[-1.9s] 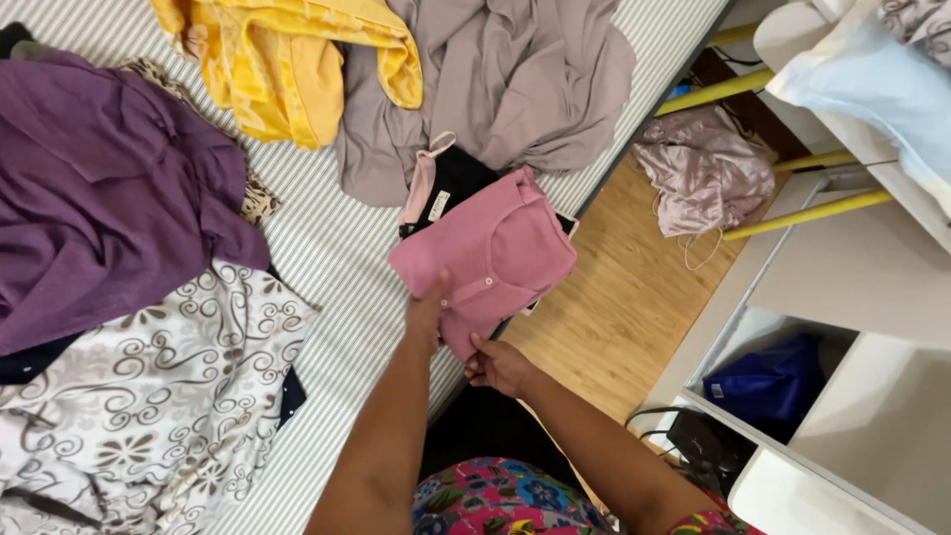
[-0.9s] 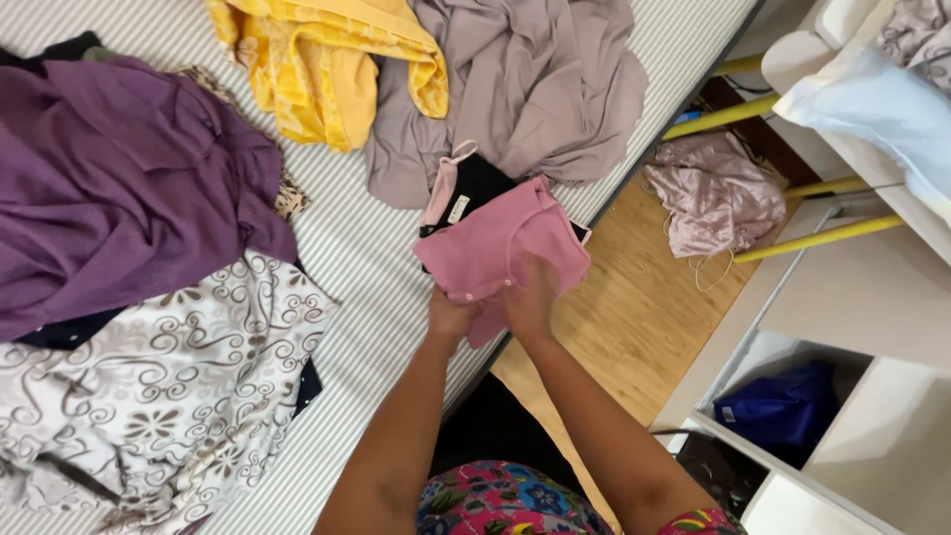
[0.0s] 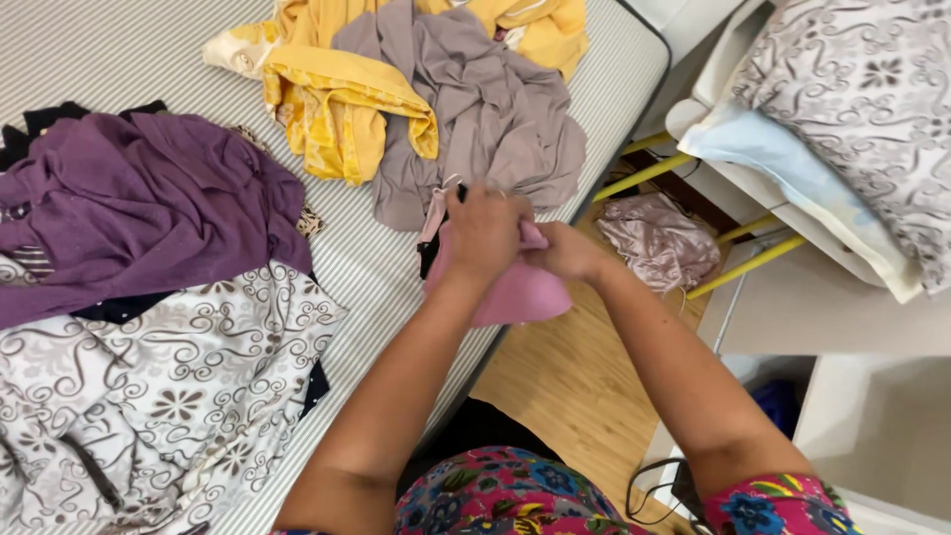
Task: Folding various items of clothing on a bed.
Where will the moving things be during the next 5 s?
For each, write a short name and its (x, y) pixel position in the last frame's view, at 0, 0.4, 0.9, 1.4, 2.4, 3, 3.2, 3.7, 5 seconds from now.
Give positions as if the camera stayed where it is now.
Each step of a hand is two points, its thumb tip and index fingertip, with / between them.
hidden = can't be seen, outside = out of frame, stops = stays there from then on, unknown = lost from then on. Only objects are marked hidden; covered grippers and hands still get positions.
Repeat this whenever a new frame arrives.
pink buttoned top: (508, 282) (511, 249) (474, 226) (480, 264) (475, 263) (473, 260) (467, 272) (464, 273) (472, 277)
black camisole with pink trim: (434, 245) (467, 223) hidden hidden hidden hidden hidden hidden hidden
left hand: (532, 229)/(527, 227) (430, 240)/(440, 253) (419, 231)/(469, 213) (360, 244)/(413, 229) (431, 253)/(422, 255) (427, 256)/(413, 223) (415, 278)/(396, 247) (461, 278)/(431, 238) (455, 264)/(401, 247)
right hand: (524, 261)/(517, 241) (526, 218)/(516, 217) (548, 236)/(540, 224) (542, 277)/(536, 260) (524, 280)/(522, 276) (509, 291)/(521, 274) (507, 305)/(539, 277) (468, 307)/(487, 263) (510, 283)/(518, 289)

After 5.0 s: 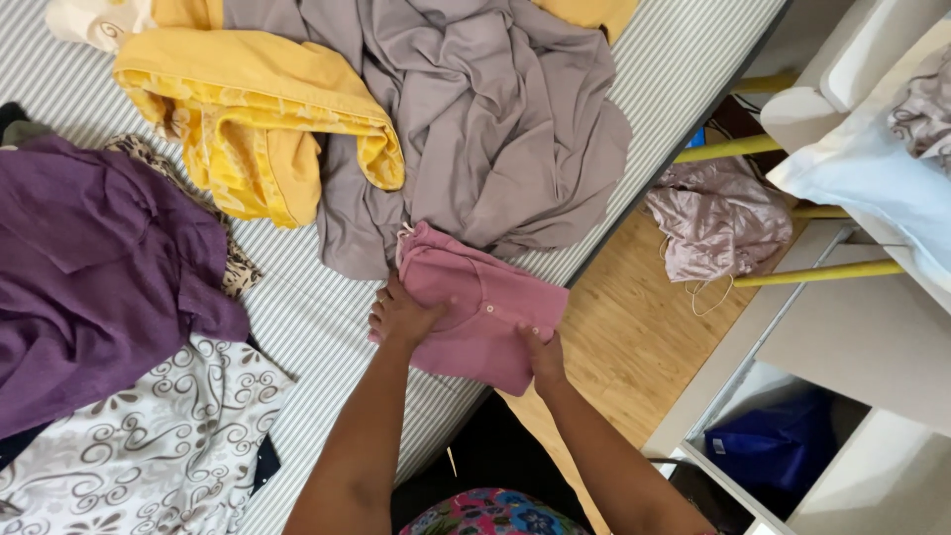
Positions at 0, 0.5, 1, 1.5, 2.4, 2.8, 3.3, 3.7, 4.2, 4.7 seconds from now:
pink buttoned top: (475, 309) (451, 306) stops
crumpled grey-mauve cloth: (483, 122) (483, 122) (483, 122) (426, 85) outside outside outside outside outside outside
yellow floral cloth: (253, 116) (253, 116) (253, 116) (253, 116) (202, 63) (222, 76) (205, 113) (202, 118) (198, 81) (198, 81)
left hand: (454, 304)/(388, 271) (486, 282)/(483, 268) (488, 281)/(486, 261) (482, 231)/(469, 223) (400, 11)/outside (413, 86)/(401, 39) (359, 67)/(320, 19) (355, 55)/(328, 30) (427, 179)/(414, 156) (449, 284)/(444, 250)
right hand: (522, 325)/(533, 316) (482, 297)/(484, 264) (496, 271)/(507, 243) (485, 205)/(484, 187) outside (441, 138)/(437, 107) (389, 24)/outside (383, 33)/(389, 7) (427, 167)/(428, 128) (456, 276)/(456, 240)

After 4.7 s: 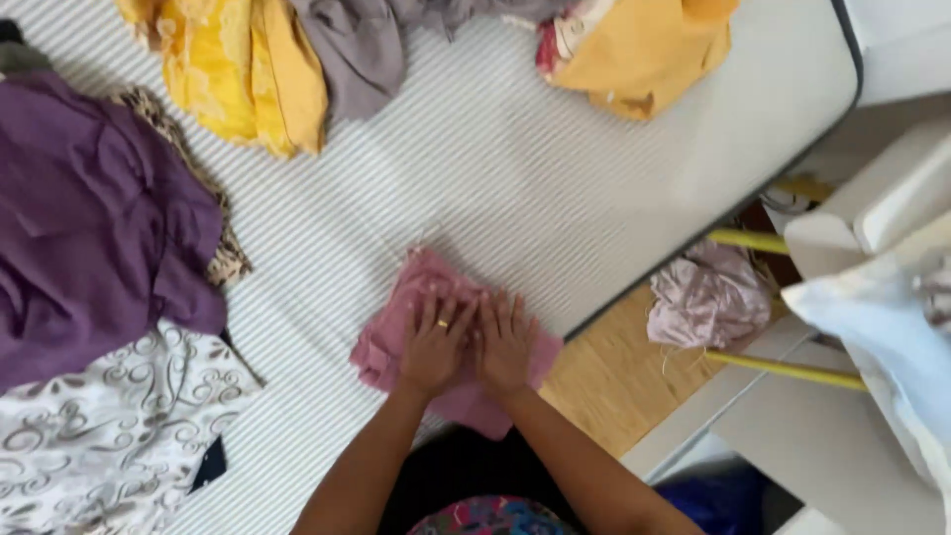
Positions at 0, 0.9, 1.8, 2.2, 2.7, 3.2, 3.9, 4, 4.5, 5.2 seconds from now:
pink buttoned top: (453, 342) (475, 368) (514, 285) (552, 164) (535, 168) (603, 72) stops
left hand: (470, 341)/(474, 303) (446, 384)/(437, 323) (495, 283)/(480, 216) (526, 165)/(496, 94) (535, 192)/(529, 152) (539, 203)/(541, 170) (456, 429)/(427, 375) (428, 485)/(389, 436) (405, 529)/(364, 491) (501, 492)/(479, 444)
right hand: (480, 334)/(491, 298) (504, 398)/(537, 367) (544, 311)/(574, 272) (603, 172)/(621, 116) (537, 188)/(549, 147) (544, 211)/(554, 169) (463, 398)/(447, 354) (435, 450)/(412, 411) (424, 504)/(384, 474) (508, 489)/(495, 439)

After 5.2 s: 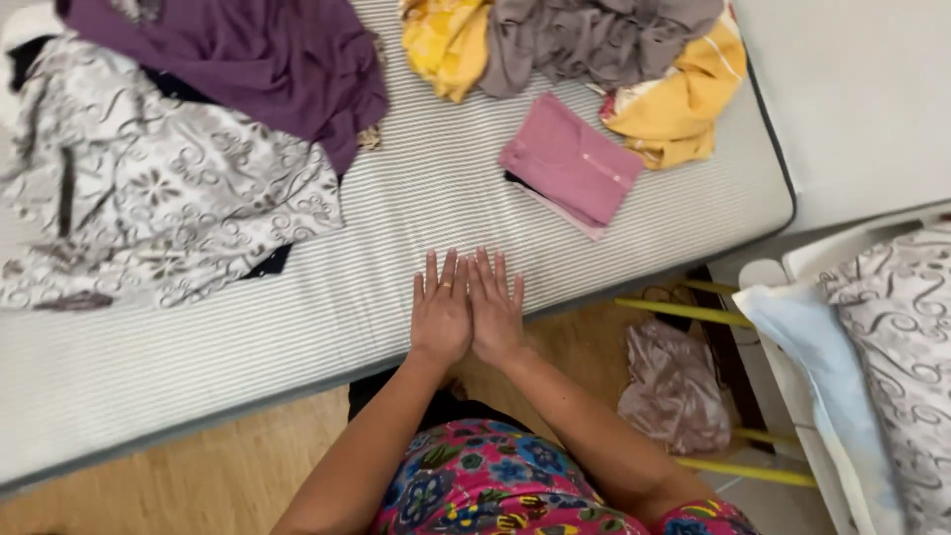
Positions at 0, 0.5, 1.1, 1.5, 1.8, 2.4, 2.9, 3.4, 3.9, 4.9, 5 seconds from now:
purple blouse: (260, 62) (260, 62) (260, 62) (260, 62) (279, 54) (375, 193) (439, 235) (445, 268) (451, 283) (493, 256) (496, 249)
left hand: (463, 298)/(462, 258) (437, 242)/(438, 204) (354, 141)/(335, 99) (288, 91)/(238, 70) (291, 92)/(287, 89) (443, 286)/(441, 274) (451, 263)/(431, 261) (479, 330)/(463, 320) (429, 257)/(407, 254) (538, 186)/(553, 192) (547, 167)/(558, 174)
right hand: (465, 307)/(473, 258) (436, 244)/(457, 212) (358, 151)/(375, 116) (315, 118)/(321, 73) (312, 121)/(320, 72) (410, 218)/(410, 215) (479, 275)/(476, 273) (479, 309)/(487, 311) (458, 311)/(452, 309) (587, 234)/(586, 234) (571, 234)/(583, 231)

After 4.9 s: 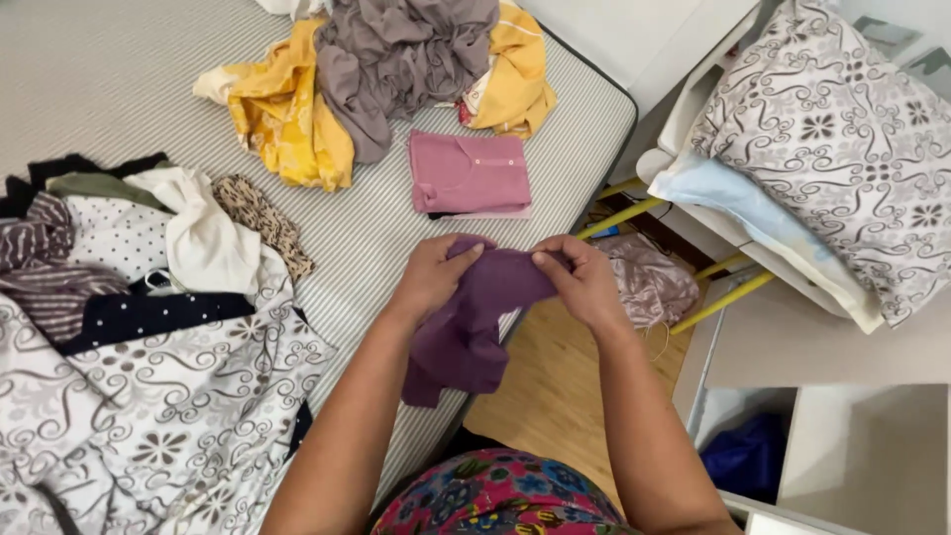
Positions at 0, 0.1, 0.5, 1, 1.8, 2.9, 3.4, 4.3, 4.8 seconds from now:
purple blouse: (473, 309) (470, 303) (469, 315) (463, 320) (450, 304) (394, 233) (385, 250) (446, 117) (410, 240)
left hand: (480, 252)/(492, 246) (477, 236)/(486, 233) (517, 290)/(505, 250) (503, 299)/(472, 289) (467, 241)/(486, 255) (322, 103)/(326, 91) (283, 137)/(297, 132) unknown
right hand: (539, 256)/(537, 255) (530, 266)/(534, 256) (527, 255)/(524, 247) (506, 263)/(502, 244) (498, 269)/(477, 247) (519, 270)/(508, 253) (524, 300)/(517, 287) (639, 102)/(642, 91) (532, 314)/(524, 306)

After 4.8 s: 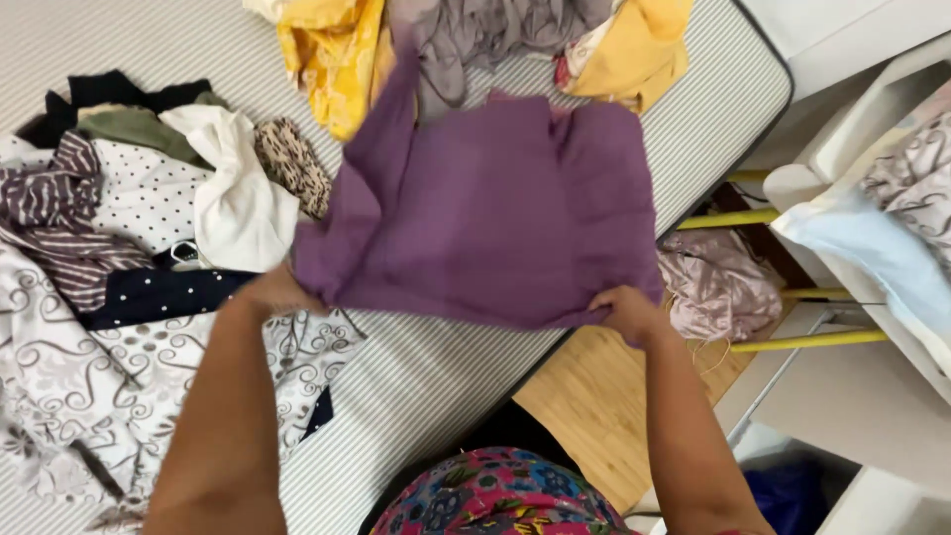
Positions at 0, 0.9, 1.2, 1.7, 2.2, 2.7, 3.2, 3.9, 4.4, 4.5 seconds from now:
purple blouse: (483, 215) (454, 279) (454, 266) (458, 269) (456, 266) (451, 273) (451, 269) (460, 283) (451, 275) (456, 282)
left hand: (324, 320)/(328, 276) (363, 317)/(368, 308) (353, 285)/(347, 259) (338, 298)/(335, 290) (337, 289)/(310, 271) (409, 335)/(408, 299) (425, 307)/(422, 288) (380, 361)/(378, 356) (372, 325)/(368, 314) (358, 316)/(351, 311)
right hand: (598, 324)/(592, 311) (592, 328)/(576, 320) (589, 276)/(579, 263) (590, 271)/(579, 262) (561, 260)/(552, 232) (520, 328)/(512, 293) (516, 288)/(502, 271) (590, 277)/(587, 276) (505, 289)/(503, 259) (478, 347)/(474, 296)

